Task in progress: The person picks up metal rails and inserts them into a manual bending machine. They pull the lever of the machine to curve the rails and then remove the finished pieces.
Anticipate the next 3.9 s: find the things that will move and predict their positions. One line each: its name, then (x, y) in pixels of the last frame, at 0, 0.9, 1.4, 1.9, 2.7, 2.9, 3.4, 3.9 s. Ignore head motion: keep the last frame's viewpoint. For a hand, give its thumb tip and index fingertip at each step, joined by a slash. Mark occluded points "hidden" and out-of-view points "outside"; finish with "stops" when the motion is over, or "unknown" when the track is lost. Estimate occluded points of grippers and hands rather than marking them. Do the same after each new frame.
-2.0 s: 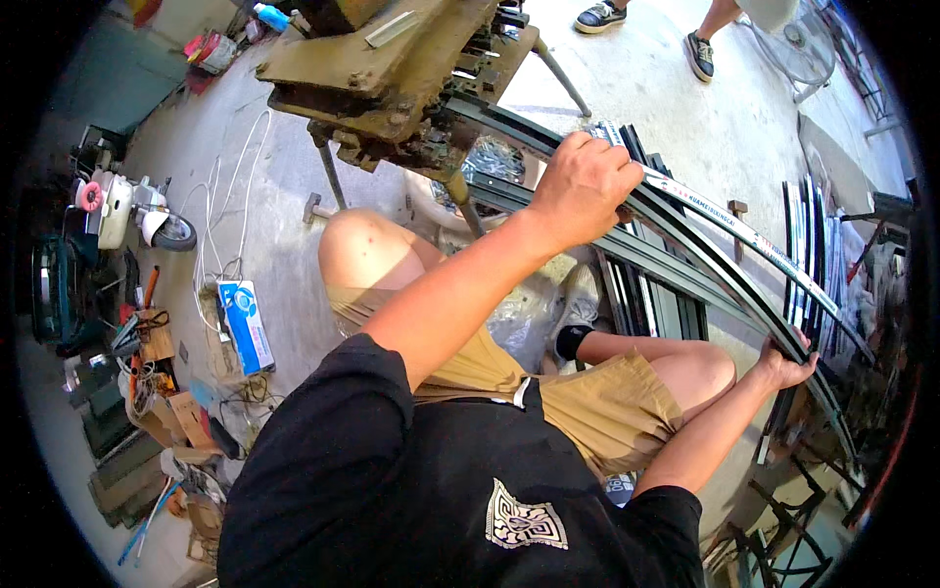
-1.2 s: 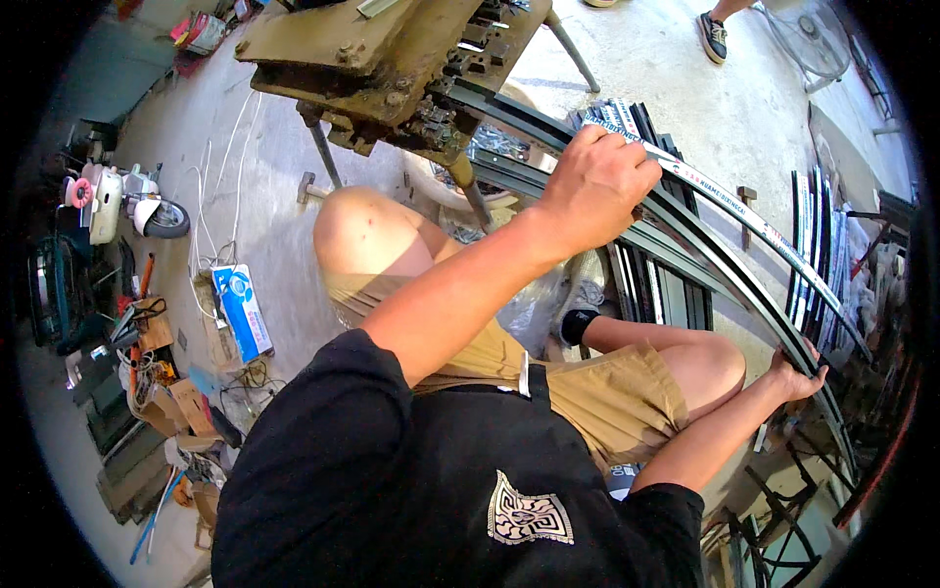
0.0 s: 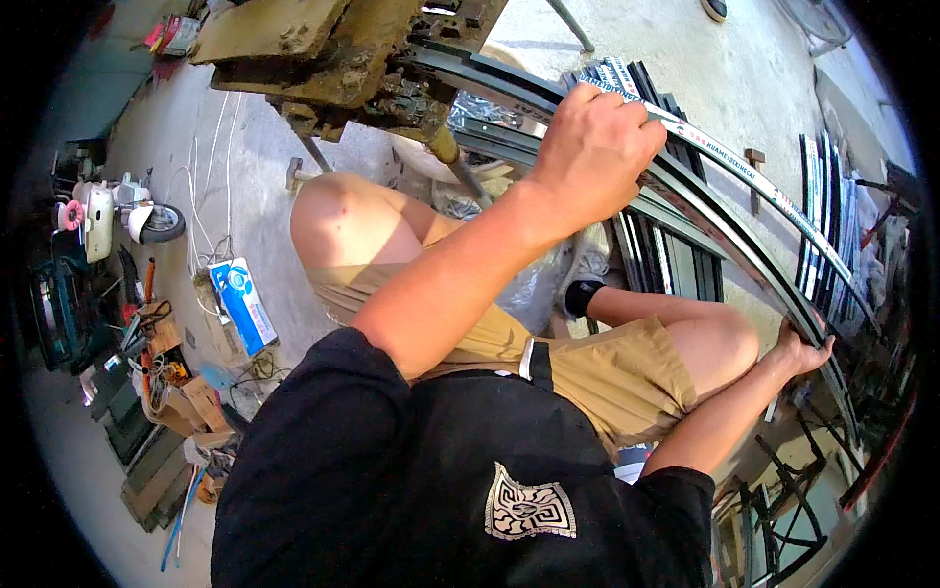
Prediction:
long dark grey metal rail: (702, 204) (686, 184) (687, 179) (689, 183) (689, 178) (693, 182) (685, 180) (786, 279)
left hand: (632, 149)/(641, 150) (598, 139)/(614, 109) (598, 140)/(610, 115) (596, 140)/(611, 110) (599, 136)/(616, 107) (614, 151)/(610, 102) (658, 95)/(613, 89) (676, 143)/(630, 126)
right hand: (832, 337)/(823, 324) (832, 314)/(824, 301) (829, 311)/(821, 303) (826, 302)/(817, 295) (828, 302)/(818, 294) (833, 318)/(824, 297) (838, 340)/(834, 301) (838, 330)/(831, 310)

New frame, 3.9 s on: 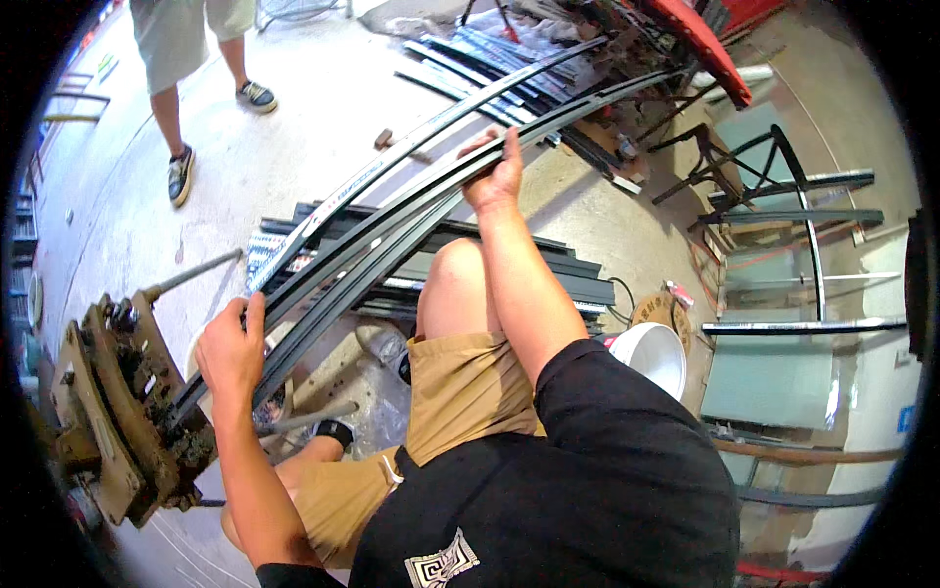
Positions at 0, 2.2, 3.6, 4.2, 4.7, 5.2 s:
long dark grey metal rail: (419, 198) (894, 339) hidden (230, 194) (401, 223) (463, 176)
right hand: (521, 124)/(499, 129) (887, 315)/(889, 274) unknown

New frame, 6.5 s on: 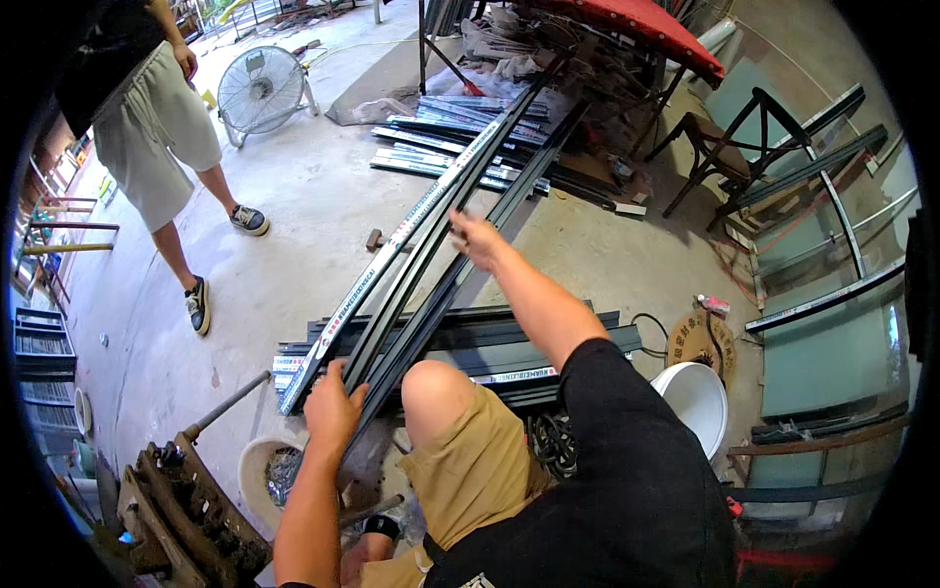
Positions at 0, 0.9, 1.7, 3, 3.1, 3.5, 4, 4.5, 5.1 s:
long dark grey metal rail: (433, 238) (404, 255) (375, 269) (375, 235) stops
long dark grey metal rail: (463, 268) (463, 268) (463, 268) (379, 372) (363, 387) (353, 364) (375, 309) (358, 315) (314, 349)
left hand: (359, 386)/(338, 362) (377, 506)/(370, 497) (408, 504)/(400, 495) (344, 463)/(353, 457) (318, 458)/(338, 447) (276, 426)/(293, 415) (218, 463)/(230, 444) (216, 474)/(220, 451) (222, 439)/(241, 427)
right hand: (456, 198)/(455, 199) (357, 278)/(364, 284) (322, 310)/(338, 323) (385, 358)/(397, 338) (380, 360)/(393, 339) (389, 311)/(394, 284) (423, 214)/(406, 226) (456, 201)/(431, 199) (438, 198)/(418, 200)

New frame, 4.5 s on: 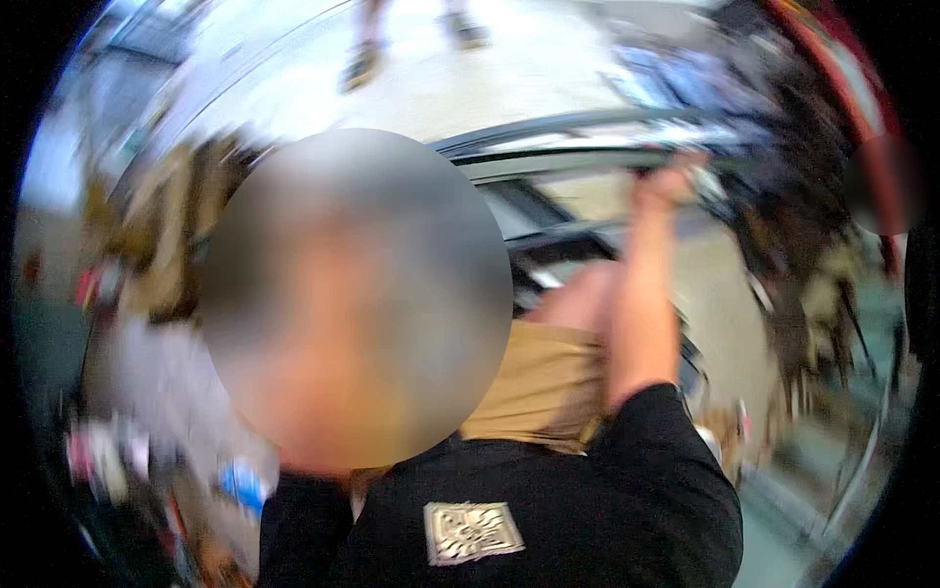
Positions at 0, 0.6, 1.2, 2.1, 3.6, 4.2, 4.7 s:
long dark grey metal rail: (587, 162) (494, 157) (478, 150) (471, 145) (469, 154) (494, 180) (488, 188)
left hand: (294, 196)/(316, 178) (331, 169)/(357, 172) (309, 164)/(334, 167) (297, 166)/(319, 163) (288, 171)/(319, 171) (326, 192)/(346, 188) (326, 203)/(347, 197)
right hand: (698, 155)/(676, 136) (675, 140)/(655, 127) (659, 126)/(642, 119) (658, 114)/(638, 112) (635, 112)/(625, 112) (689, 157)/(676, 148) (679, 157)/(666, 146)

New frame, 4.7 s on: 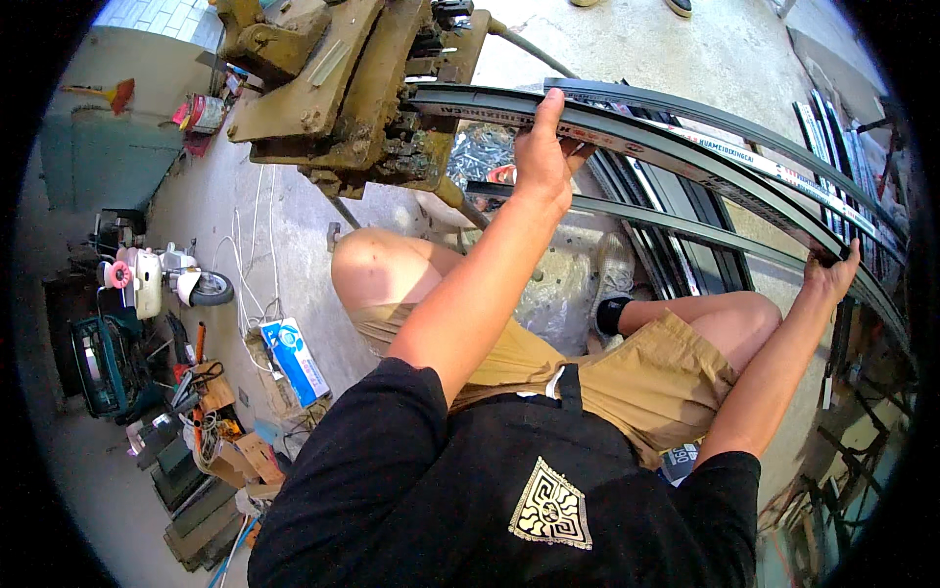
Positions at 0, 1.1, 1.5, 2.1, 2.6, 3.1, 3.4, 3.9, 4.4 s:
long dark grey metal rail: (690, 159) (674, 147) (675, 146) (678, 145) (678, 145) (690, 140) (680, 149) (689, 154) (679, 147)
left hand: (555, 91)/(570, 96) (512, 83)/(532, 92) (516, 84)/(530, 90) (514, 80)/(532, 85) (510, 79)/(530, 86) (503, 74)/(533, 79) (511, 80)/(535, 90) (600, 99)/(567, 96) (581, 77)/(559, 86)
right hand: (852, 235)/(846, 217) (838, 211)/(830, 197) (834, 210)/(827, 196) (838, 208)/(831, 194) (832, 202)/(823, 191) (864, 222)/(854, 203) (834, 208)/(823, 195) (867, 225)/(855, 197) (856, 218)/(841, 189)

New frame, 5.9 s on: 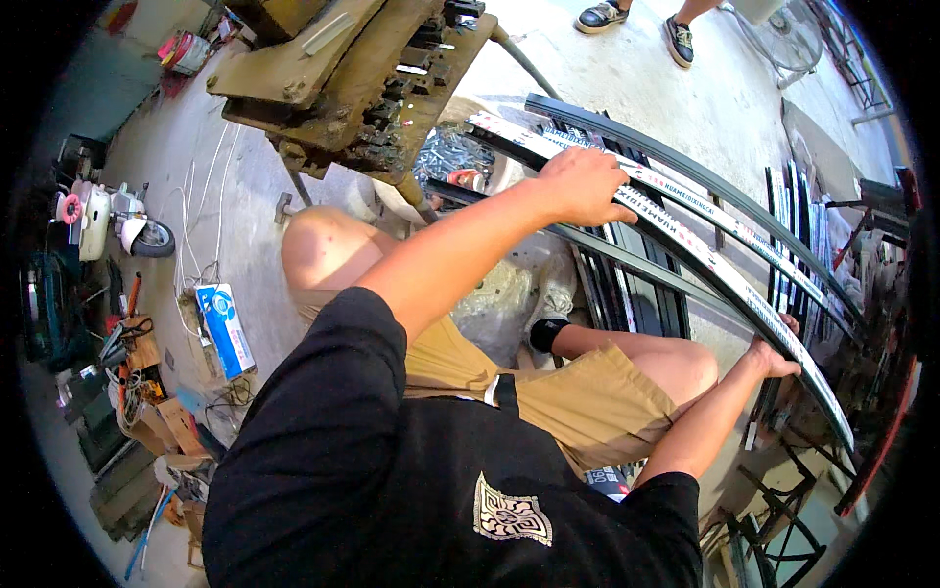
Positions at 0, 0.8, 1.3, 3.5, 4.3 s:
long dark grey metal rail: (687, 247) (665, 231) (658, 243) (650, 230) (653, 231)
left hand: (628, 219)/(614, 186) (583, 196)/(595, 166) (568, 204)/(590, 180) (546, 183)/(554, 155) (568, 138)/(521, 141)
right hand: (798, 373)/(794, 325) (818, 358)/(803, 323) (803, 354)/(791, 334) (797, 331)/(785, 311) (802, 335)/(789, 315)

